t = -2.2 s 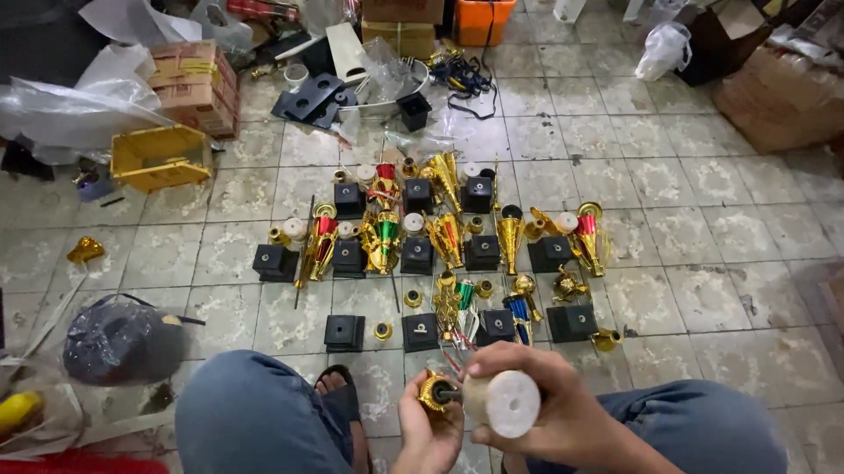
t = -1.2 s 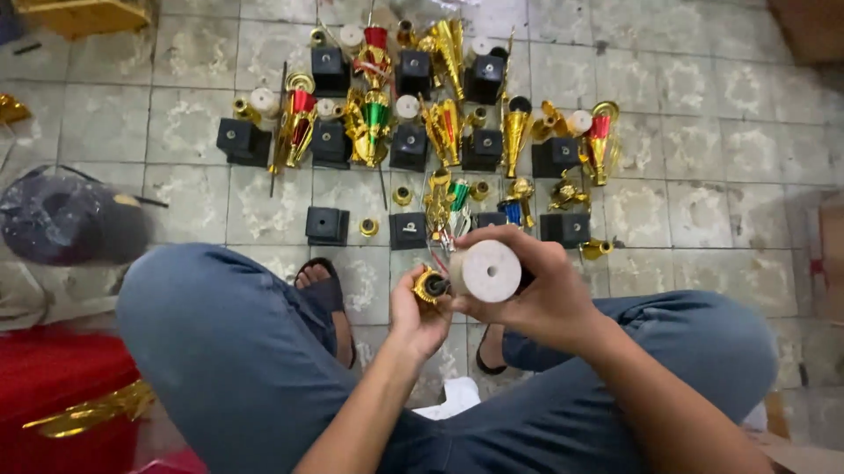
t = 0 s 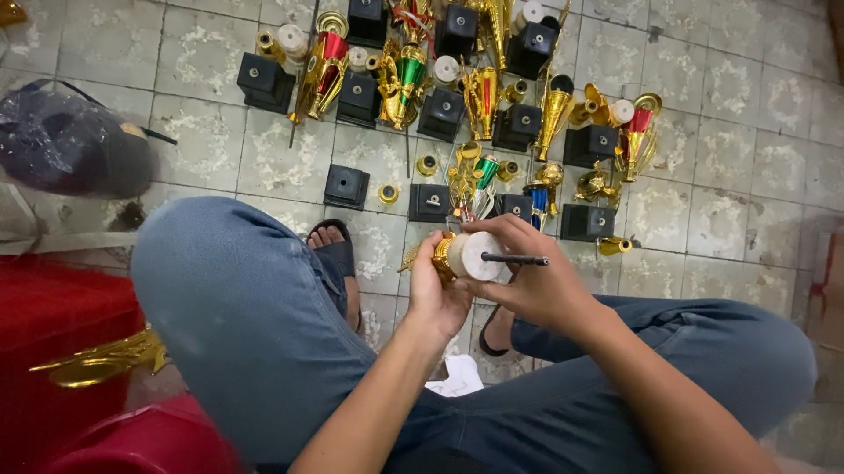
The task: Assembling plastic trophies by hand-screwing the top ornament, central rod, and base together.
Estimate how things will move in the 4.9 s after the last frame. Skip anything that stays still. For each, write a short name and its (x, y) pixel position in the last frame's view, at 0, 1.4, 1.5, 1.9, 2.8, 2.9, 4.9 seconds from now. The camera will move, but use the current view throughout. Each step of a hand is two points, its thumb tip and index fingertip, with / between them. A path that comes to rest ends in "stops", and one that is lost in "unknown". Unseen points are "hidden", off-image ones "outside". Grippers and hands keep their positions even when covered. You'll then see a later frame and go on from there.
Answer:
gold trophy ornament with rod: (442, 255) (415, 265) (418, 265) (433, 271) (439, 265) (440, 265) (426, 259)
white marble spacer: (476, 257) (476, 299) (481, 300) (481, 275) (468, 270) (468, 271) (481, 270)
small gold collar: (389, 194) (381, 200) (380, 200) (478, 134) (496, 261) (497, 262) (501, 272)
black square trophy base: (347, 187) (347, 187) (347, 187) (347, 187) (347, 187) (347, 187) (569, 39)
left hand: (441, 225)/(465, 241) (414, 251)/(432, 246) (416, 253)/(432, 247) (428, 252)/(450, 253) (440, 245)/(463, 250) (441, 245)/(467, 250) (417, 243)/(437, 243)
right hand: (457, 297)/(461, 230) (397, 212)/(389, 200) (391, 209)/(391, 189) (486, 158)/(503, 136) (491, 296)/(493, 239) (491, 296)/(494, 238) (569, 74)/(544, 84)

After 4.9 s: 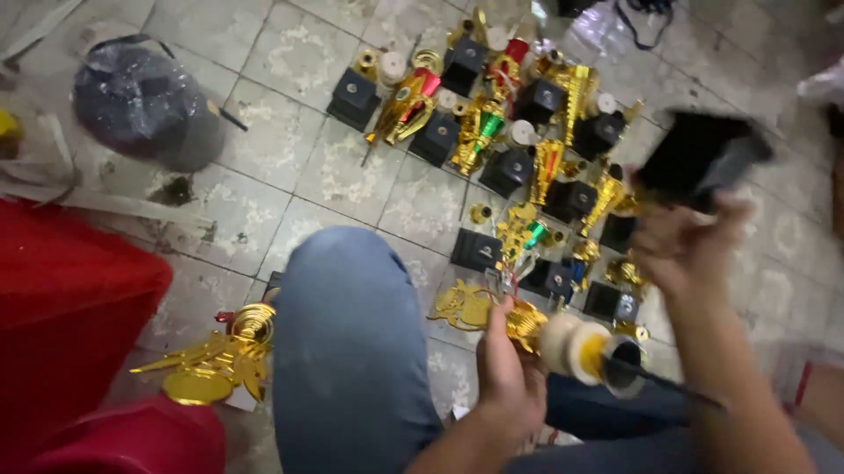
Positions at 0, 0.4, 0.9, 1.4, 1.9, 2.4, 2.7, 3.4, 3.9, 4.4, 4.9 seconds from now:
gold trophy ornament with rod: (508, 320) (494, 317) (494, 323) (496, 323) (488, 316) (500, 322) (508, 326) (506, 329) (488, 313) stops
white marble spacer: (567, 345) (516, 321) (506, 328) (503, 327) (497, 323) hidden hidden hidden hidden hidden hidden
small gold collar: (612, 361) (544, 328) hidden hidden hidden hidden hidden hidden hidden hidden hidden
black square trophy base: (699, 161) (724, 392) (653, 418) (654, 411) (632, 416) (574, 379) (588, 363) (574, 351) (530, 319) (564, 342) (570, 344)
left hand: (503, 303)/(521, 306) (499, 295)/(507, 304) (506, 308)/(512, 319) (514, 311)/(521, 319) (499, 300)/(508, 311) (506, 311)/(515, 320) (526, 313)/(540, 324) (522, 310)/(532, 318) (497, 300)/(502, 304) (497, 298)/(515, 303) (500, 300)/(519, 304)
right hand: (702, 194)/(671, 193) (764, 385)/(731, 357) (673, 404)/(689, 362) (671, 402)/(687, 381) (668, 405)/(695, 367) (603, 399)/(621, 351) (597, 402)/(621, 360) (660, 420)/(676, 331) (810, 427)/(828, 416) (669, 390)/(659, 371) (665, 389)/(646, 363)

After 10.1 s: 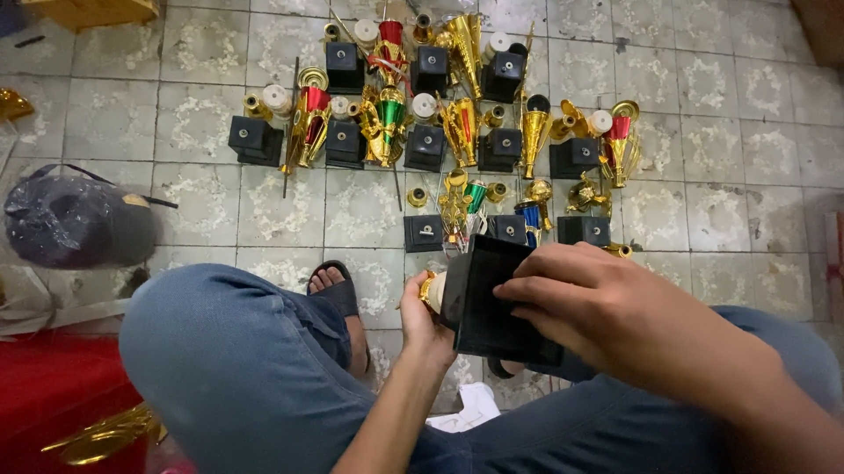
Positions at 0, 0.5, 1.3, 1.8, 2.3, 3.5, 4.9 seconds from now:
black square trophy base: (501, 299) (500, 300) (504, 304) (505, 300) (507, 302) (510, 306) (516, 312)
right hand: (527, 320)/(497, 296) (517, 326)/(506, 295) (524, 332)/(498, 295) (511, 324)/(522, 301) (509, 318)/(528, 308) (535, 326)/(513, 296) (522, 320)/(547, 313)

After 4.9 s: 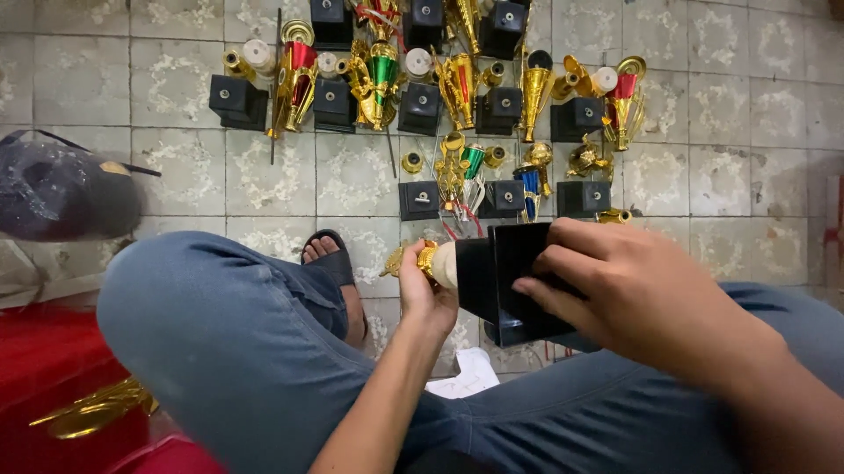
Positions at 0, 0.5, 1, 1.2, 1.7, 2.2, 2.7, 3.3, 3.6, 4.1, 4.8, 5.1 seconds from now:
gold trophy ornament with rod: (422, 261) (423, 261) (421, 260) (422, 260) (424, 260) (422, 257) (418, 257) (359, 206) (358, 179) outside (323, 44) (306, 66)
white marble spacer: (446, 265) (448, 267) (450, 264) (450, 265) (450, 267) (448, 263) (454, 261) (467, 248) (507, 296) (480, 202) (445, 209) (426, 195)
small gold collar: hidden hidden hidden hidden hidden hidden hidden (506, 265) (548, 328) (495, 249) (456, 244) (448, 230)
black square trophy base: (517, 282) (521, 284) (523, 269) (522, 279) (525, 287) (522, 277) (528, 271) (567, 289) (579, 340) (514, 279) (487, 277) (494, 280)
left hand: (424, 242)/(435, 250) (425, 244)/(438, 251) (423, 243)/(436, 249) (424, 242)/(437, 248) (426, 243)/(439, 250) (423, 241)/(438, 247) (423, 241)/(435, 246) (398, 207)/(392, 189) (449, 225)/(445, 182) (486, 123)/(485, 102) (434, 152)/(394, 90) (400, 130)/(384, 125)
right hand: (525, 292)/(551, 284) (532, 292)/(549, 281) (541, 286)/(539, 257) (546, 294)/(528, 275) (556, 291)/(530, 281) (532, 287)/(530, 257) (546, 284)/(538, 249) (603, 333)/(607, 286) (565, 346)/(565, 335) (513, 285)/(512, 291) (488, 283)/(493, 294) (490, 293)/(522, 268)

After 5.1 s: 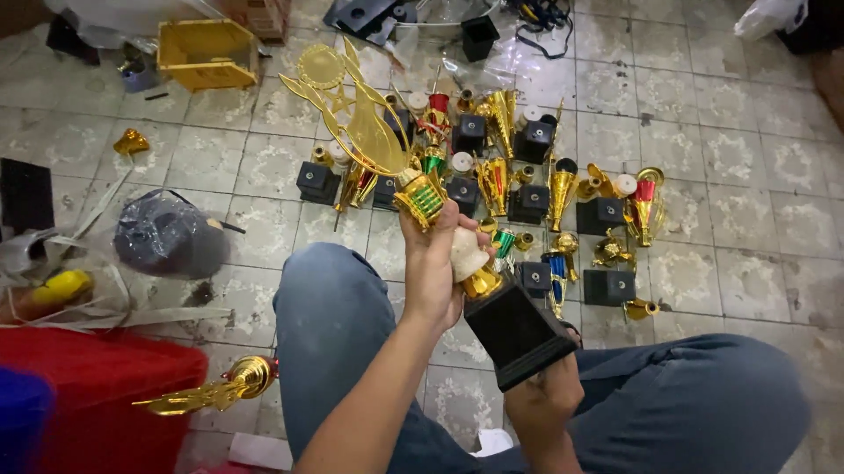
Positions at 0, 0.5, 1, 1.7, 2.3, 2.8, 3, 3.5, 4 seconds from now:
gold trophy ornament with rod: (393, 161) (406, 167) (401, 174) (396, 177) (384, 184) (397, 190) (399, 187) (406, 178) (381, 195)
white marble spacer: (466, 254) (482, 263) (475, 260) (457, 276) (453, 278) (462, 287) (462, 287) (457, 273) (447, 266)
small gold collar: (481, 283) (494, 290) (489, 286) (469, 301) (470, 305) (476, 309) (476, 309) (470, 299) (469, 289)
black square trophy base: (517, 332) (520, 334) (523, 328) (491, 333) (499, 340) (498, 336) (495, 337) (491, 338) (503, 330)
left hand: (451, 205)/(439, 202) (469, 219)/(439, 192) (459, 218)/(426, 204) (420, 210)/(428, 199) (407, 210)/(431, 217) (379, 225)/(442, 212) (389, 223)/(440, 210) (420, 200)/(437, 211) (399, 204)/(408, 212)
right hand: (514, 349)/(543, 328) (542, 331)/(524, 307) (519, 338)/(518, 320) (495, 344)/(495, 339) (512, 343)/(500, 323) (498, 343)/(485, 320) (495, 346)/(482, 325) (497, 349)/(487, 340) (509, 350)/(510, 345)

